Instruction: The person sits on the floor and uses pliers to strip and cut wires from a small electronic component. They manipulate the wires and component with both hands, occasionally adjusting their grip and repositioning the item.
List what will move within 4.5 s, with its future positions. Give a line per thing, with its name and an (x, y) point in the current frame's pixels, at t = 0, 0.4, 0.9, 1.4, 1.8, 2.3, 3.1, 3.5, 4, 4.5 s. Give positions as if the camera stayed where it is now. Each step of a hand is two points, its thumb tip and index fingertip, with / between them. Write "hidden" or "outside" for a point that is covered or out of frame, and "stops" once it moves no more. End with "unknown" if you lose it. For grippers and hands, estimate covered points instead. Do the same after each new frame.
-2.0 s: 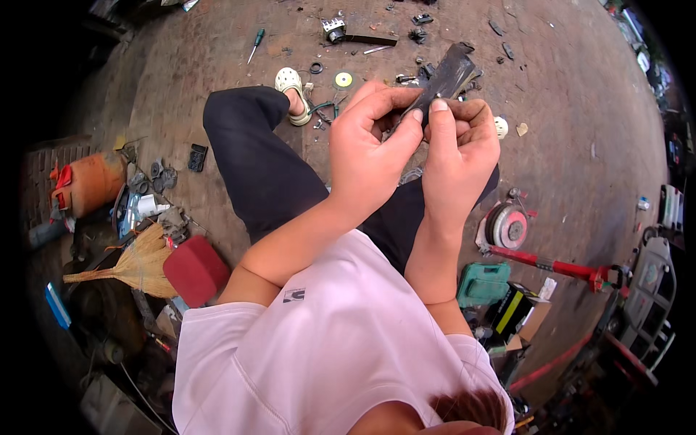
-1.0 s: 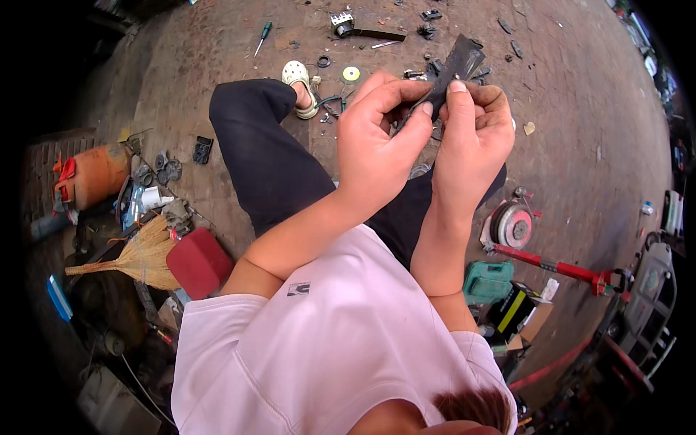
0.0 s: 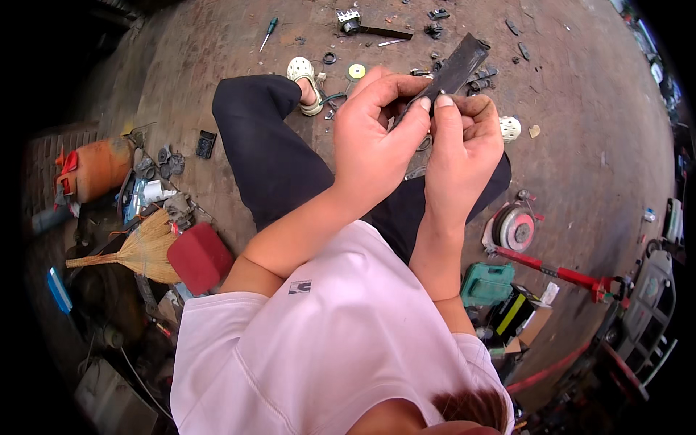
dark sandpaper strip: (455, 70) (444, 63) (459, 72) (476, 81) (484, 92) (475, 96) (476, 98) (479, 96) (475, 94) (471, 92)
tiny metal contact piece: (442, 92) (499, 120) (495, 129) (476, 136) (473, 135) (471, 132) (472, 134) (474, 133) (465, 135) (457, 136)
left hand: (423, 102)/(428, 85) (415, 100)/(429, 48) (430, 123)/(451, 84) (449, 135)/(465, 105) (452, 133)/(468, 119) (449, 128)/(453, 113) (448, 132)/(456, 117) (451, 139)/(460, 117) (442, 136)/(453, 120) (436, 132)/(446, 121)
right hand: (446, 95)/(451, 107) (499, 123)/(485, 114) (500, 135)/(485, 123) (485, 140)/(471, 142) (477, 140)/(465, 139) (467, 148)/(472, 138) (476, 150)/(487, 137) (482, 153)/(491, 138) (463, 153)/(478, 146) (452, 155)/(467, 148)

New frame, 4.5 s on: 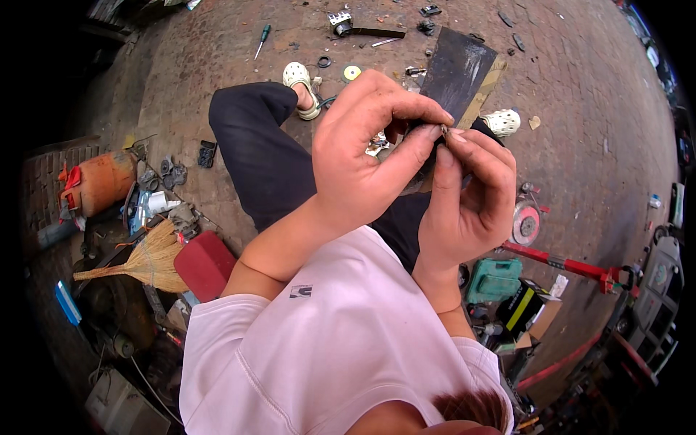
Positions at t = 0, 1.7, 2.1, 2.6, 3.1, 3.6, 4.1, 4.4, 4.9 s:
dark sandpaper strip: (457, 85) (385, 89) (398, 96) (340, 79) (335, 114) (365, 107) stops
tiny metal contact piece: (445, 130) (375, 141) (401, 141) (437, 119) (404, 112) (401, 102) (394, 39) hidden hidden
left hand: (423, 128)/(432, 116) (361, 153)/(355, 134) (380, 145)/(381, 128) (337, 88)/(339, 75) (333, 116)/(332, 106) (389, 101)/(391, 104) (366, 112)/(365, 111) (370, 118)/(369, 117) (365, 145)/(362, 144)
right hand: (441, 151)/(455, 143) (374, 154)/(390, 149) (403, 153)/(416, 146) (449, 124)/(439, 123) (416, 114)/(412, 115) (404, 102)/(402, 104) (393, 41)/(395, 42) (392, 38)/(395, 40) (397, 137)/(397, 140)

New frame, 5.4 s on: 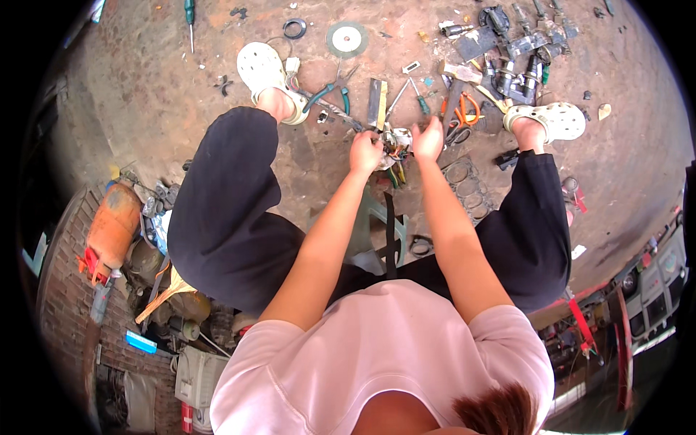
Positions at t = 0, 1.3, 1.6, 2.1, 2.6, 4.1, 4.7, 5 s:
electronic component with colored wires: (394, 146) (375, 152) (359, 147) (354, 223) (367, 315) (388, 320) (380, 331) (378, 351)
left hand: (379, 141)/(376, 136) (365, 140)/(371, 140) (341, 140)/(358, 136) (321, 206)/(345, 200) (351, 309)/(368, 292) (325, 308)/(336, 283) (357, 325)/(369, 307) (371, 345)/(376, 343)
right hand: (414, 126)/(428, 120) (399, 161)/(408, 160) (387, 137)/(375, 143) (384, 203)/(372, 192) (388, 319)/(403, 293) (454, 320)/(431, 300) (409, 334)/(411, 309) (392, 341)/(403, 330)

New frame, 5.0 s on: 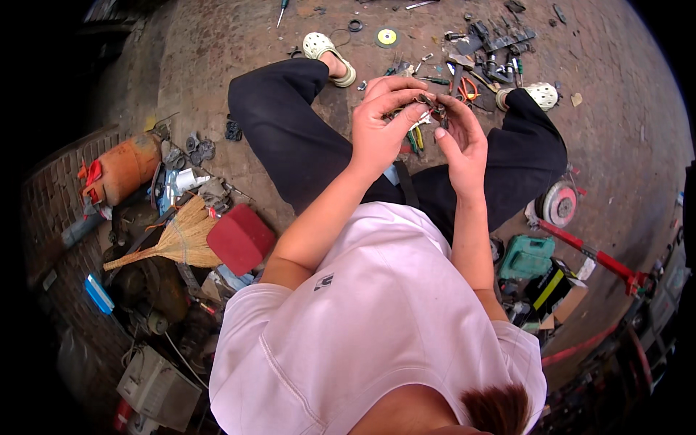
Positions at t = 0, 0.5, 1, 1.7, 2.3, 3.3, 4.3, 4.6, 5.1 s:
electronic component with colored wires: (428, 108) (429, 116) (434, 119) (443, 121) (414, 110) (382, 92) hidden hidden (442, 137)
yellow and green pliers: (416, 138) (416, 138) (416, 138) (416, 138) (416, 138) (412, 149) (458, 171) (463, 193) (472, 203)
left hand: (420, 105)/(426, 100) (427, 116)/(424, 107) (433, 119)/(427, 113) (437, 110)/(444, 98) (411, 106)/(413, 108) (385, 87)/(388, 93) (422, 117)/(423, 109) (423, 135)/(433, 128) (431, 140)/(446, 134)
right hand: (439, 127)/(446, 97) (441, 105)/(445, 117) (443, 107)/(448, 118) (458, 100)/(446, 116) (437, 91)/(425, 110) (405, 158)/(413, 151) (456, 218)/(448, 194) (464, 234)/(455, 215) (479, 247)/(470, 233)

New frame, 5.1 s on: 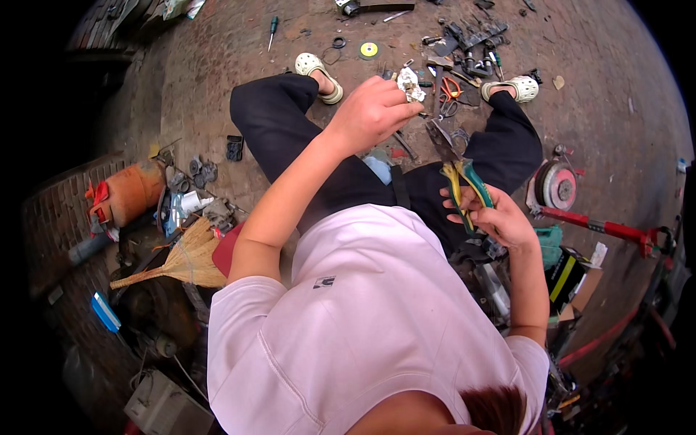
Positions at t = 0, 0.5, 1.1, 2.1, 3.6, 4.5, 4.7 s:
electronic component with colored wires: (418, 113) (423, 108) (420, 116) (422, 113) (436, 71) (435, 69) (434, 75)
yellow and green pliers: (455, 166) (452, 157) (450, 155) (451, 157) (457, 114) (457, 102) (449, 115)
teal needle-nose pliers: (378, 82) (378, 82) (378, 82) (378, 82) (378, 92) (398, 88) (412, 103)
left hand: (408, 118)/(420, 109) (418, 112)/(433, 99) (427, 94)/(432, 96) (424, 105)/(437, 98) (387, 108)/(374, 106) (406, 107)/(401, 105) (414, 131)/(406, 122)
right hand: (473, 215)/(461, 203) (467, 211)/(465, 203) (453, 205)/(449, 200) (451, 198)/(442, 188) (464, 120)/(457, 119) (472, 112)/(465, 106) (468, 129)/(459, 122)

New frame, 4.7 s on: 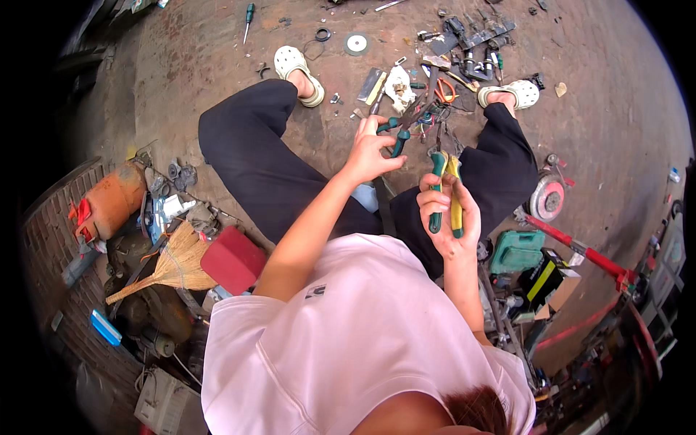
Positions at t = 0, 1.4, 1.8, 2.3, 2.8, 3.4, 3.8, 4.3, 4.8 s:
electronic component with colored wires: (433, 114) (427, 117) (437, 119) (431, 120) (409, 139) (403, 141) (402, 144) (404, 140) (414, 123)
yellow and green pliers: (444, 163) (423, 192) (446, 182) (441, 174) (438, 181) (436, 180) (435, 184) (432, 185) (441, 182)
teal needle-nose pliers: (402, 126) (400, 143) (400, 142) (399, 144) (391, 148) (387, 147) (386, 155) (385, 148) (382, 129)
left hand: (402, 158)/(394, 146) (399, 166)/(389, 158) (394, 166)/(387, 157) (388, 170)/(381, 161) (378, 169)/(371, 156) (372, 164)/(362, 155) (374, 171)/(363, 159) (370, 160)/(367, 142) (361, 143)/(368, 120)
right hand: (462, 182)/(455, 176) (434, 215)/(430, 217) (450, 202)/(440, 205) (425, 199)/(421, 201) (430, 206)/(430, 206) (432, 204)/(431, 210) (429, 206)/(432, 212) (428, 205)/(429, 214) (442, 205)/(443, 217)

